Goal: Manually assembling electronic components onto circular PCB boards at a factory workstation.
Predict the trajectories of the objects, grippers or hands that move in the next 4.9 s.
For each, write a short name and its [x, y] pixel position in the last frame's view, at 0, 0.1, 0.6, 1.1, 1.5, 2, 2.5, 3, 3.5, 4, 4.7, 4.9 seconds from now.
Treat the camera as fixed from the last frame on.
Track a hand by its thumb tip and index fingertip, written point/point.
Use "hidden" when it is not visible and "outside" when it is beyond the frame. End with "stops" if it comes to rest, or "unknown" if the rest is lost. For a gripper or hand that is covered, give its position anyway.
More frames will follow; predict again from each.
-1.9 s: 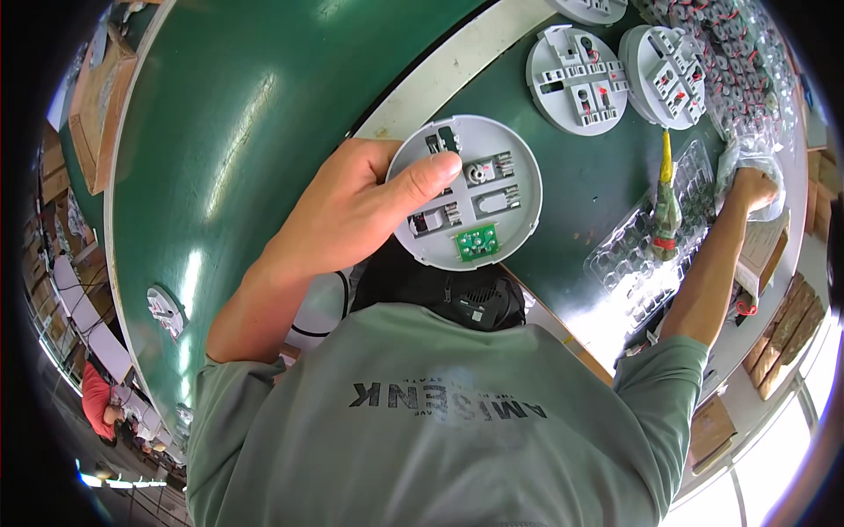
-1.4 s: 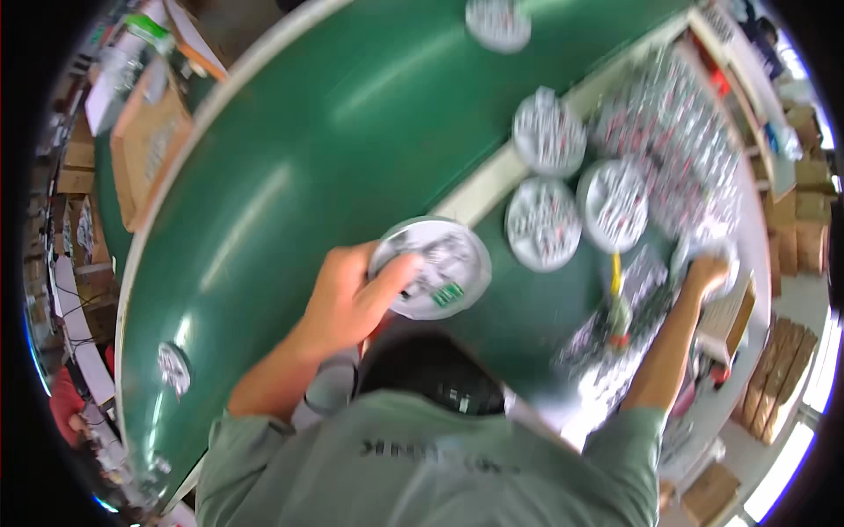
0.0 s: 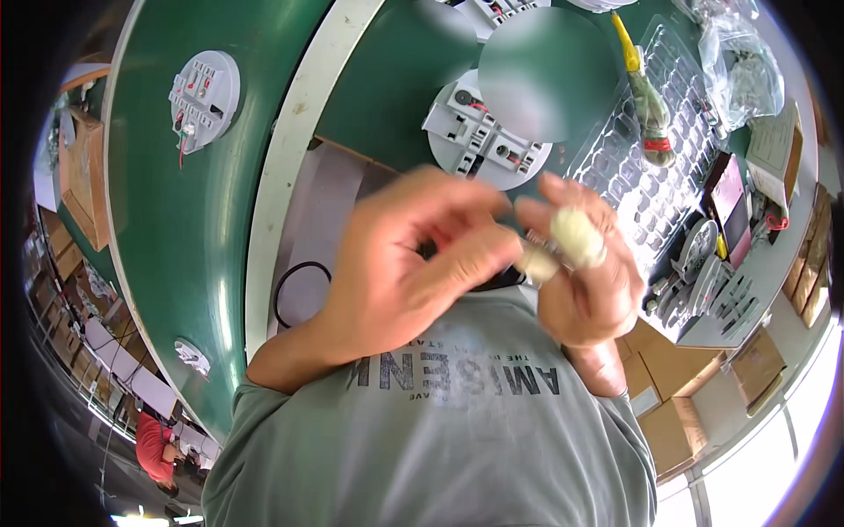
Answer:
round grey plastic housing: [489, 130] [489, 130] [489, 130] [487, 123] [493, 117] [493, 114] [493, 110] [490, 95] [485, 92] [487, 90] [489, 109] [469, 101]
taped electric screwdriver with yellow end: [648, 105] [648, 105] [648, 105] [648, 105] [648, 105] [648, 105] [648, 105] [648, 105] [648, 105] [648, 105] [675, 161] [536, 122]
small component with red wires: hidden hidden hidden [729, 104] [709, 101] [713, 119] [675, 114] [447, 116] [439, 119] [444, 119] [451, 118] [434, 113]
left hand: [485, 208]/[480, 181] [513, 264]/[518, 252] [498, 204]/[488, 172] [468, 184]/[456, 86] [469, 175]/[467, 80] [468, 164]/[465, 73] [466, 170]/[455, 61] [467, 169]/[453, 46] [469, 149]/[452, 44] [468, 136]/[447, 43] [448, 132]/[445, 98] [428, 131]/[428, 86]
right hand: [532, 222]/[541, 191] [512, 253]/[523, 230] [526, 186]/[531, 158] [555, 166]/[571, 134] [707, 123]/[712, 97] [692, 128]/[704, 104] [669, 125]/[676, 105] [478, 139]/[470, 110] [472, 143]/[481, 127] [451, 142]/[442, 104] [650, 169]/[638, 117] [473, 131]/[505, 76]

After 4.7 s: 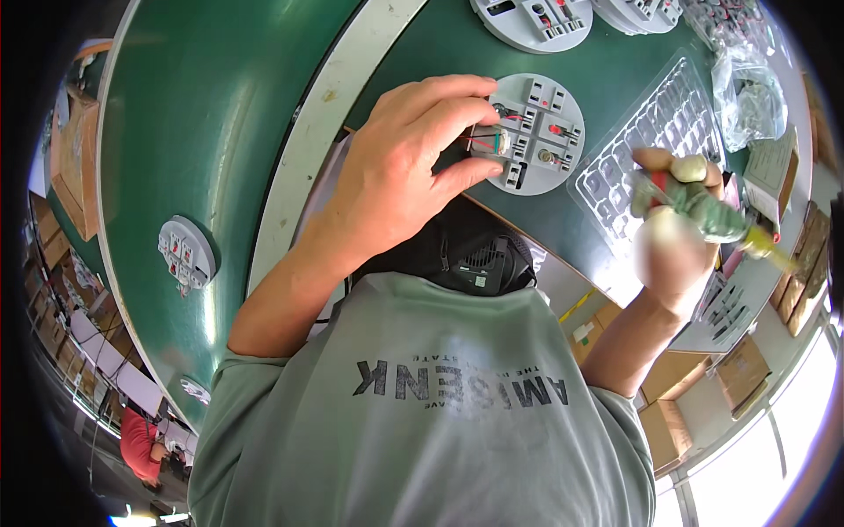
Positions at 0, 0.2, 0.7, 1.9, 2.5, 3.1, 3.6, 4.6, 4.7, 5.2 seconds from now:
round grey plastic housing: [526, 134] [504, 124] [505, 117] [473, 91] [451, 116] [408, 86] [412, 84] [402, 83] [402, 82] [221, 29]
taped electric screwdriver with yellow end: [705, 211] [599, 171] [627, 168] [618, 96] [615, 86] stops
small component with red wires: [489, 142] [470, 134] [476, 122] hidden hidden hidden hidden hidden hidden hidden
left hand: [481, 155]/[485, 119] [458, 151]/[467, 104] [467, 161]/[483, 86] [479, 113]/[480, 104] [433, 147]/[434, 108] [396, 30]/[393, 69] [397, 35]/[394, 73] [388, 32]/[393, 65] [387, 30]/[392, 63] [239, 31]/[209, 27]
right hand: [682, 215]/[671, 159] [517, 161]/[557, 109] [541, 157]/[574, 118] [597, 115]/[635, 90] [687, 32]/[696, 35] [704, 33]/[713, 40] [712, 41]/[719, 46] [707, 37]/[709, 42] [708, 38]/[709, 44] [700, 45]/[701, 49]

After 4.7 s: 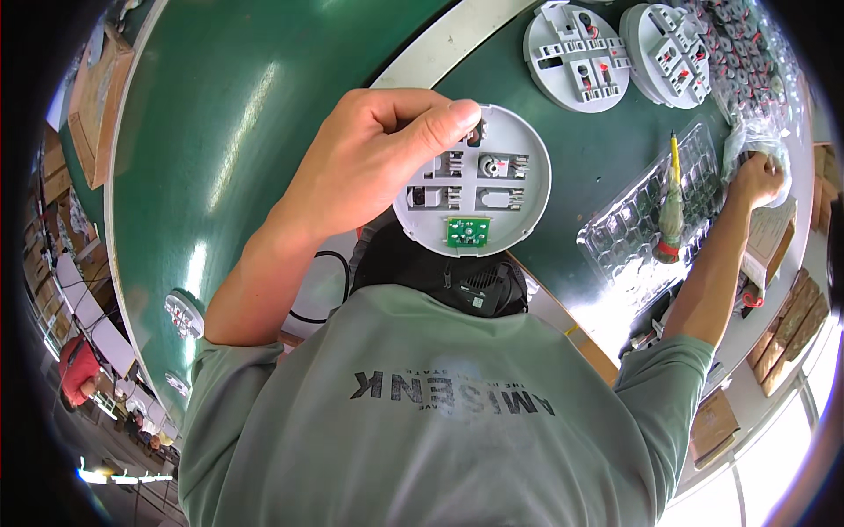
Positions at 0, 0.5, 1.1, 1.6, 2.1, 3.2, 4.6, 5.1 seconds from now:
round grey plastic housing: [472, 180] [196, 195] stops
round grey plastic housing: hidden outside outside [536, 180] [524, 191] [544, 194] [553, 181] [554, 187]
small component with red wires: hidden hidden hidden hidden hidden [439, 2] [530, 211] [531, 200]
left hand: [474, 114]/[461, 141] [279, 43]/[240, 27] outside [481, 152]/[481, 147] [468, 172]/[474, 163] [513, 173]/[508, 145] [501, 212]/[510, 141] [522, 225]/[553, 149]
right hand: [759, 148]/[757, 152] [749, 153]/[749, 156] [767, 188]/[767, 180] [537, 231]/[544, 219] [556, 226]/[584, 196] outside [529, 243]/[530, 207] [538, 209]/[537, 186]

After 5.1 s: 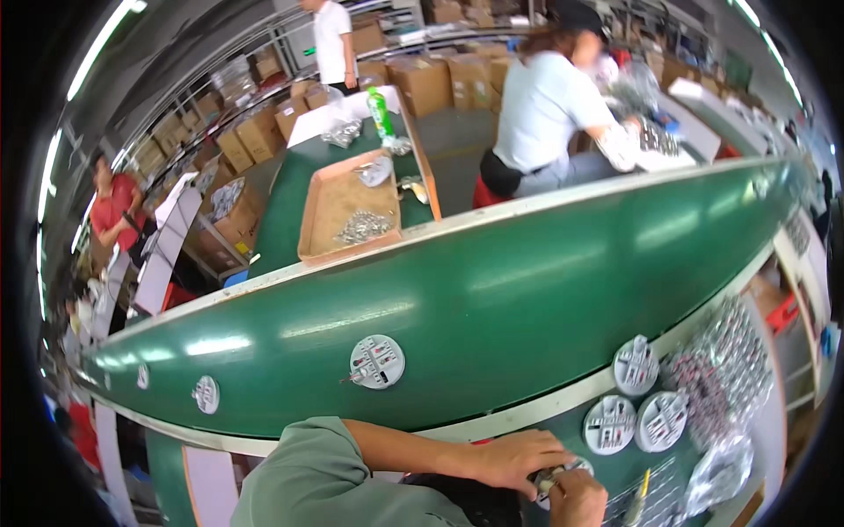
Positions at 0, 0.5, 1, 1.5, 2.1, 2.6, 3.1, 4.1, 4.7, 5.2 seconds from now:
round grey plastic housing: [562, 480] [571, 481] [570, 469] [569, 453] [566, 449] [574, 451] [575, 447] [575, 437] [542, 447] [553, 420]
taped electric screwdriver with yellow end: [636, 509] [642, 497] [671, 502] [568, 478] [580, 480] [605, 488] [601, 468] [642, 459] [628, 454] [628, 454]
small component with red wires: [545, 484] [546, 474] [548, 464] [551, 455] [555, 445] [555, 445] [555, 445] hidden hidden hidden
left hand: [532, 497]/[571, 458] [546, 485]/[565, 463] [540, 471]/[556, 451] [530, 472]/[560, 439] [528, 465]/[563, 426] [541, 466]/[576, 425] [546, 468]/[579, 427] [569, 456]/[574, 443] [505, 463]/[540, 444] [561, 389]/[545, 405]
right hand: [547, 487]/[553, 475] [621, 482]/[649, 471] [648, 513]/[671, 502] [542, 471]/[568, 456] [560, 471]/[590, 460] [580, 476]/[609, 469] [582, 469]/[601, 460] [613, 480]/[637, 464] [715, 429]/[718, 427] [732, 418]/[741, 418]

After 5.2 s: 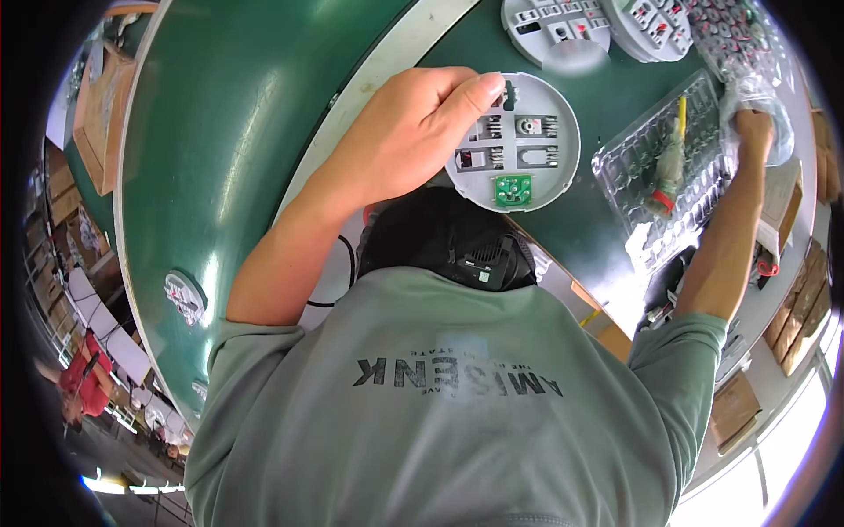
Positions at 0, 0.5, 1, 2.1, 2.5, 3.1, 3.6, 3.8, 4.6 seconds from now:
round grey plastic housing: [510, 142] [507, 149] [500, 150] [499, 151] [499, 155] [487, 149] [266, 16] [198, 159] [198, 159]
left hand: [490, 81]/[477, 117] [493, 90]/[477, 121] [496, 88]/[458, 129] [482, 88]/[472, 119] [490, 88]/[470, 125] [482, 85]/[469, 116] [276, 33]/[248, 5] outside outside
right hand: [735, 90]/[743, 91] [739, 99]/[747, 103] [737, 102]/[743, 105] [750, 96]/[753, 99] [748, 101]/[752, 104] [751, 97]/[753, 99] [737, 112]/[737, 117] [738, 105]/[736, 109] [734, 102]/[731, 109]

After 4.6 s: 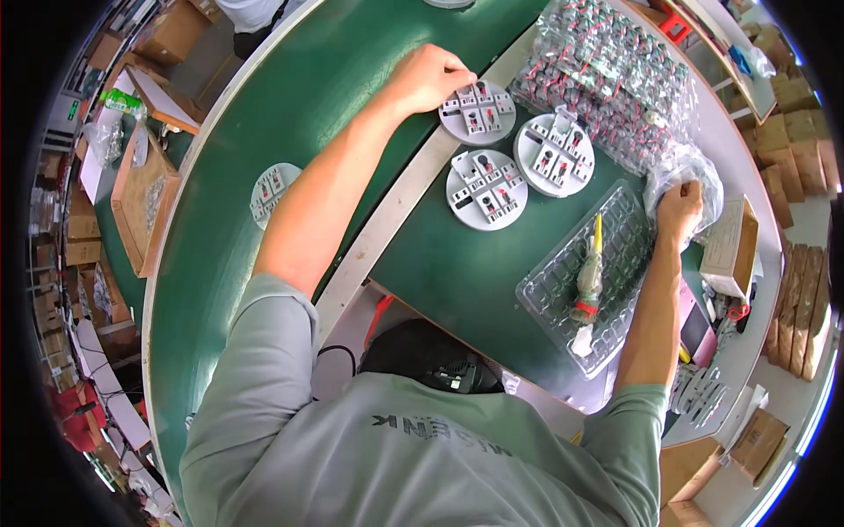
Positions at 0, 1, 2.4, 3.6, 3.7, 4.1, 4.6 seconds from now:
round grey plastic housing: [477, 112] [469, 279] [472, 287] [476, 266] [476, 266] [469, 256] [465, 247]
small component with red wires: hidden hidden [594, 33] [545, 340] [525, 319] [453, 272] [459, 276]
left hand: [471, 77]/[461, 74] [456, 326]/[453, 247] [474, 326]/[452, 267] [464, 307]/[434, 220] [461, 306]/[434, 217] [458, 299]/[435, 213] [443, 288]/[438, 255]
right hand: [678, 181]/[679, 188] [482, 313]/[477, 297] [585, 37]/[591, 33] [538, 351]/[550, 338] [520, 329]/[530, 312] [474, 283]/[465, 264] [476, 289]/[472, 271]

